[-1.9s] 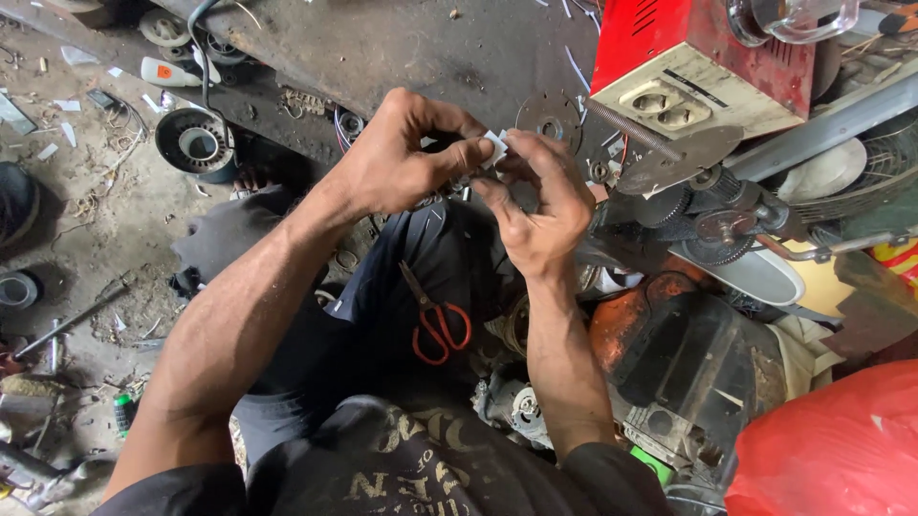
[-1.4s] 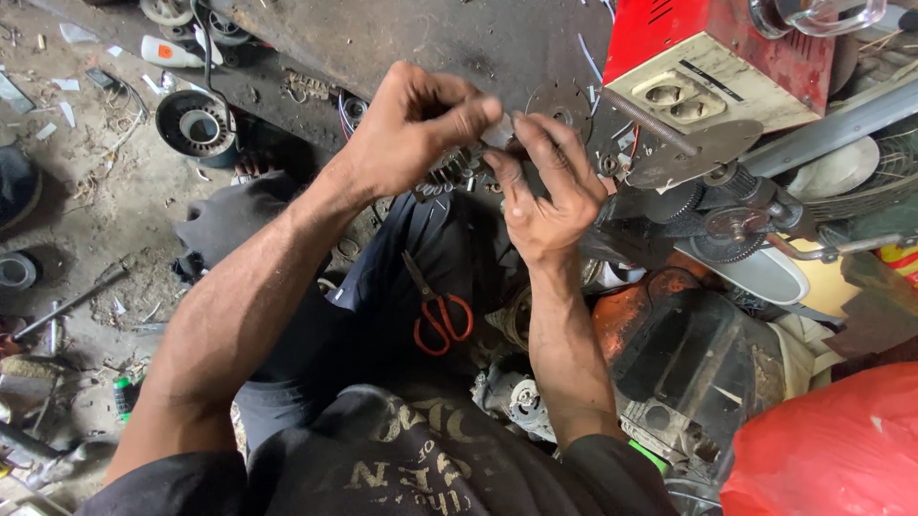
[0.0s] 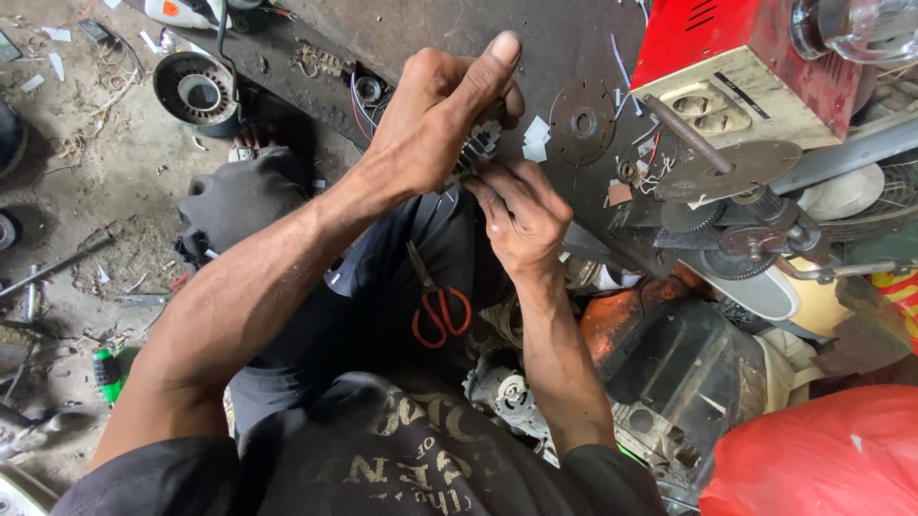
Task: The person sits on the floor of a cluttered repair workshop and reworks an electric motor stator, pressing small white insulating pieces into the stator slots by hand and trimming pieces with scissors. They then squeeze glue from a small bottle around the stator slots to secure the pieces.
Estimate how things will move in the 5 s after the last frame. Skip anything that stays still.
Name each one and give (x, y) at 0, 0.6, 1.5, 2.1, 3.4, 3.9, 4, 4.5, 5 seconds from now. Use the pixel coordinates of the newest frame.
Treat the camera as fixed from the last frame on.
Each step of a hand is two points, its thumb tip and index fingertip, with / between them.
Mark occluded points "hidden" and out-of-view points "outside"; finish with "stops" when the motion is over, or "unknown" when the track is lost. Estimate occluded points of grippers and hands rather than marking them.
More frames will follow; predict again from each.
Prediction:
square metal motor stator: (479, 140) (476, 154) hidden hidden (486, 67) stops
red-handled scissors: (436, 298) (436, 298) (436, 298) (436, 298) (436, 298) (440, 301) (442, 292) (454, 302) (469, 328)
small white glue bottle: (219, 10) (219, 10) (219, 10) (219, 10) (219, 10) (219, 10) outside (80, 34) outside
left hand: (513, 43)/(509, 134) (519, 57)/(514, 158) (534, 167)/(487, 203) (553, 79)/(513, 117) unknown
right hand: (471, 175)/(477, 169) (482, 192)/(524, 162) (460, 197)/(497, 175) (539, 181)/(563, 151) (566, 193)/(577, 178) (443, 309)/(441, 300) (441, 317)/(438, 302) (454, 318)/(465, 294) (436, 335)/(456, 318)

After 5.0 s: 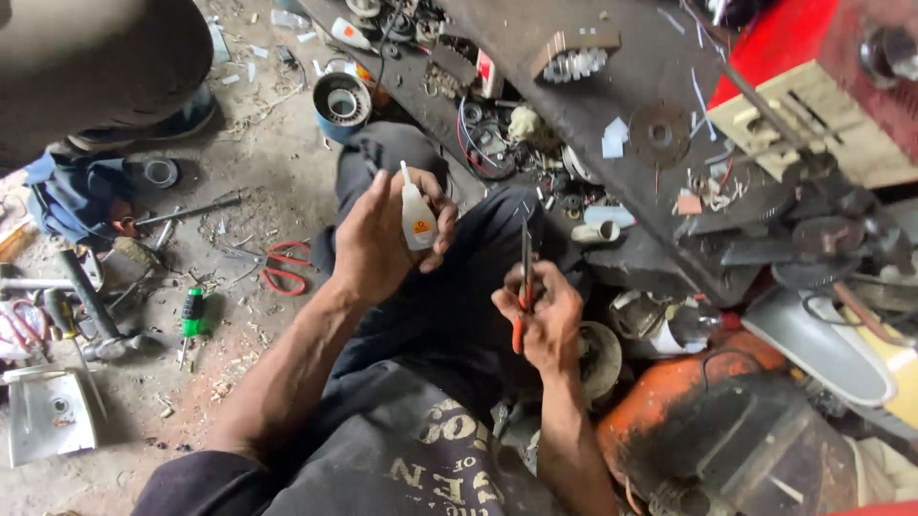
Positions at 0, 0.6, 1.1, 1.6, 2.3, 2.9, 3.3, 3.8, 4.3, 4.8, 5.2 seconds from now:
square metal motor stator: (577, 54) (577, 54) (577, 54) (577, 54) (577, 54) (577, 54) (587, 46) (548, 152) (530, 157) stops
red-handled scissors: (524, 290) (461, 346) (490, 340) (516, 306) (489, 323) stops
small white glue bottle: (417, 216) (418, 377) (490, 343) (547, 260) (541, 229) (573, 246) (590, 254) (632, 227) (608, 202) stops
left hand: (384, 173)/(437, 188) (423, 310)/(435, 309) (473, 310)/(474, 298) (524, 282)/(519, 266) (509, 270)/(506, 251) (582, 158)/(594, 102) (639, 8)/(624, 36) (516, 19)/(593, 112) (504, 22)/(580, 125) (501, 26)/(579, 130) (501, 32)/(577, 129)
right hand: (492, 292)/(513, 282) (433, 358)/(473, 338) (463, 349)/(488, 354) (493, 310)/(523, 311) (482, 352)/(495, 319) (525, 265)/(526, 254) (553, 274)/(555, 265) (624, 251)/(631, 236) (604, 217)/(614, 215) stops

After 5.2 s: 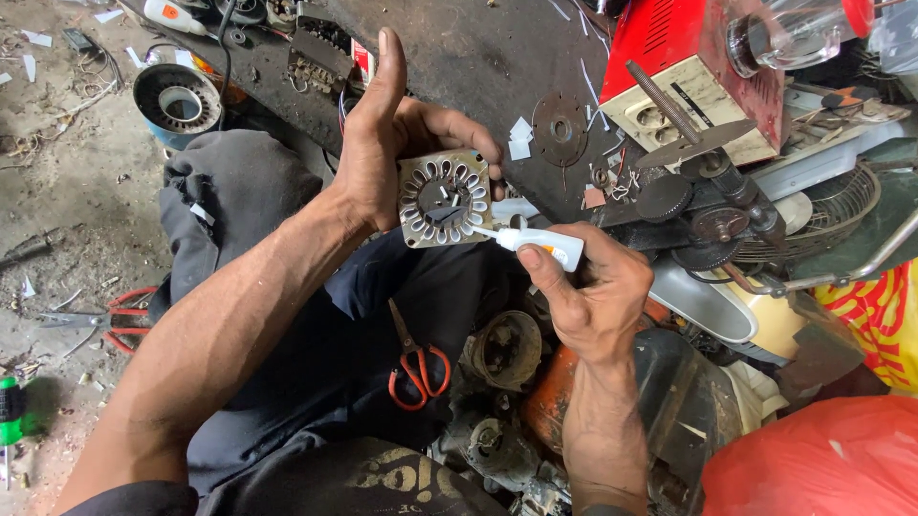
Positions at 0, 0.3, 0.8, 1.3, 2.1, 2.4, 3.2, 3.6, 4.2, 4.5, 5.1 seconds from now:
square metal motor stator: (445, 198) (443, 200) (442, 201) (441, 203) (438, 207) (438, 207) (437, 211) stops
small white glue bottle: (542, 247) (542, 248) (539, 250) (549, 242) (552, 238) (552, 238) (557, 233) (556, 232) (549, 226) (545, 224) (537, 219)
left hand: (389, 45)/(497, 161) (385, 45)/(495, 162) (382, 42)/(493, 164) (382, 41)/(494, 167) (387, 46)/(496, 173) (387, 47)/(496, 173) (380, 46)/(487, 171) (377, 47)/(485, 172) (381, 49)/(491, 179) stops
right hand: (529, 248)/(540, 247) (528, 249)/(539, 246) (528, 252)/(537, 246) (537, 243)/(548, 241) (539, 240)/(550, 232) (540, 240)/(549, 232) (545, 235)/(551, 229) (543, 233)/(549, 232) (539, 229)/(547, 226) (534, 229)/(546, 221) (527, 219)/(539, 213)

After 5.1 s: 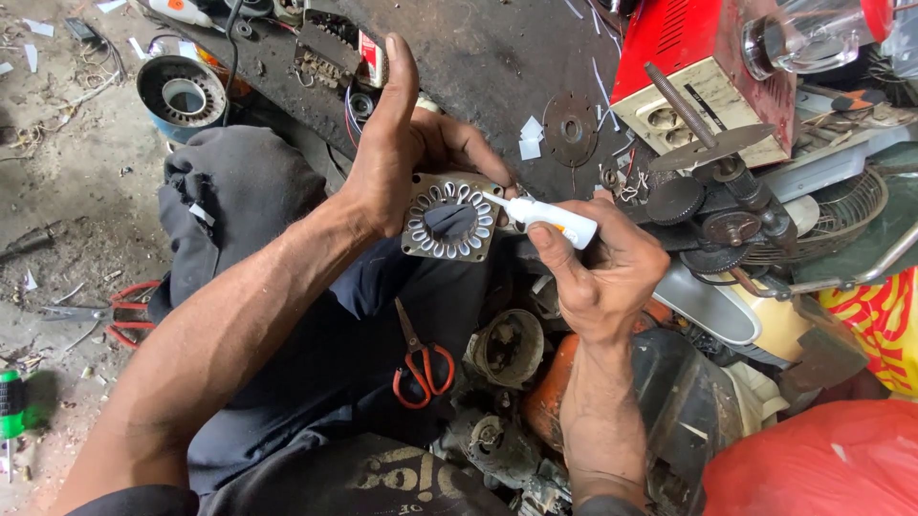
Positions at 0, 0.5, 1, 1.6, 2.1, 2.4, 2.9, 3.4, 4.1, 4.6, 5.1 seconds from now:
small white glue bottle: (551, 219) (548, 219) (548, 217) (548, 216) (529, 213) (529, 214) (515, 213) (514, 213) (500, 218) (502, 220) (486, 224)
left hand: (396, 43)/(508, 182) (398, 46)/(507, 185) (406, 53)/(508, 189) (403, 52)/(506, 190) (408, 53)/(507, 193) (410, 56)/(505, 193) (406, 55)/(503, 194) (408, 58)/(502, 193) stops
right hand: (541, 220)/(552, 214) (539, 221)/(552, 213) (534, 220)/(548, 208) (533, 216)/(547, 209) (513, 215)/(530, 207) (514, 215)/(531, 208) (498, 214)/(517, 204) (497, 213)/(517, 206) (482, 223)/(500, 210) (482, 227)/(502, 210) (469, 230)/(486, 215)

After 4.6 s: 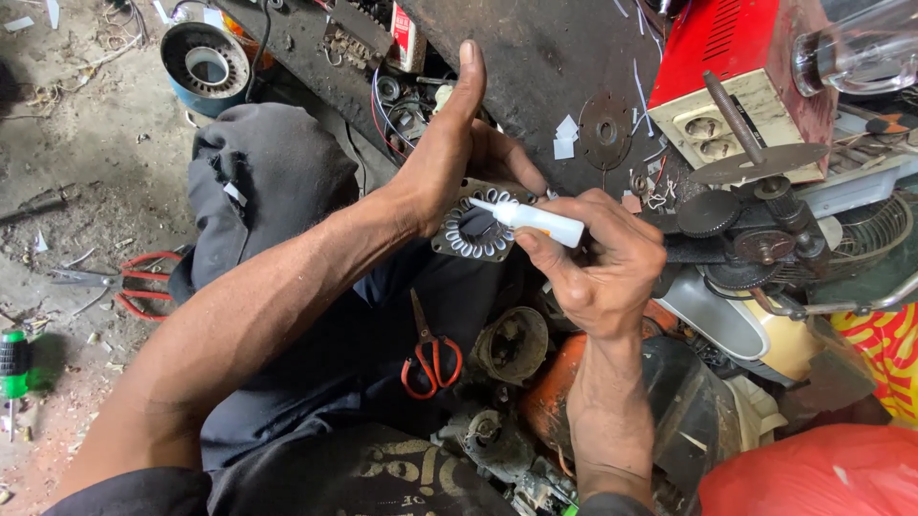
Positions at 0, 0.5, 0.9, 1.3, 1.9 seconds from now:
square metal motor stator: (478, 221) (481, 219) (484, 210) (481, 150) (481, 150)
small white glue bottle: (539, 221) (522, 224) (538, 221) (534, 229) (519, 220)
left hand: (468, 51)/(537, 190) (469, 49)/(535, 189) (449, 40)/(535, 171) (388, 44)/(479, 73) (389, 46)/(472, 73)

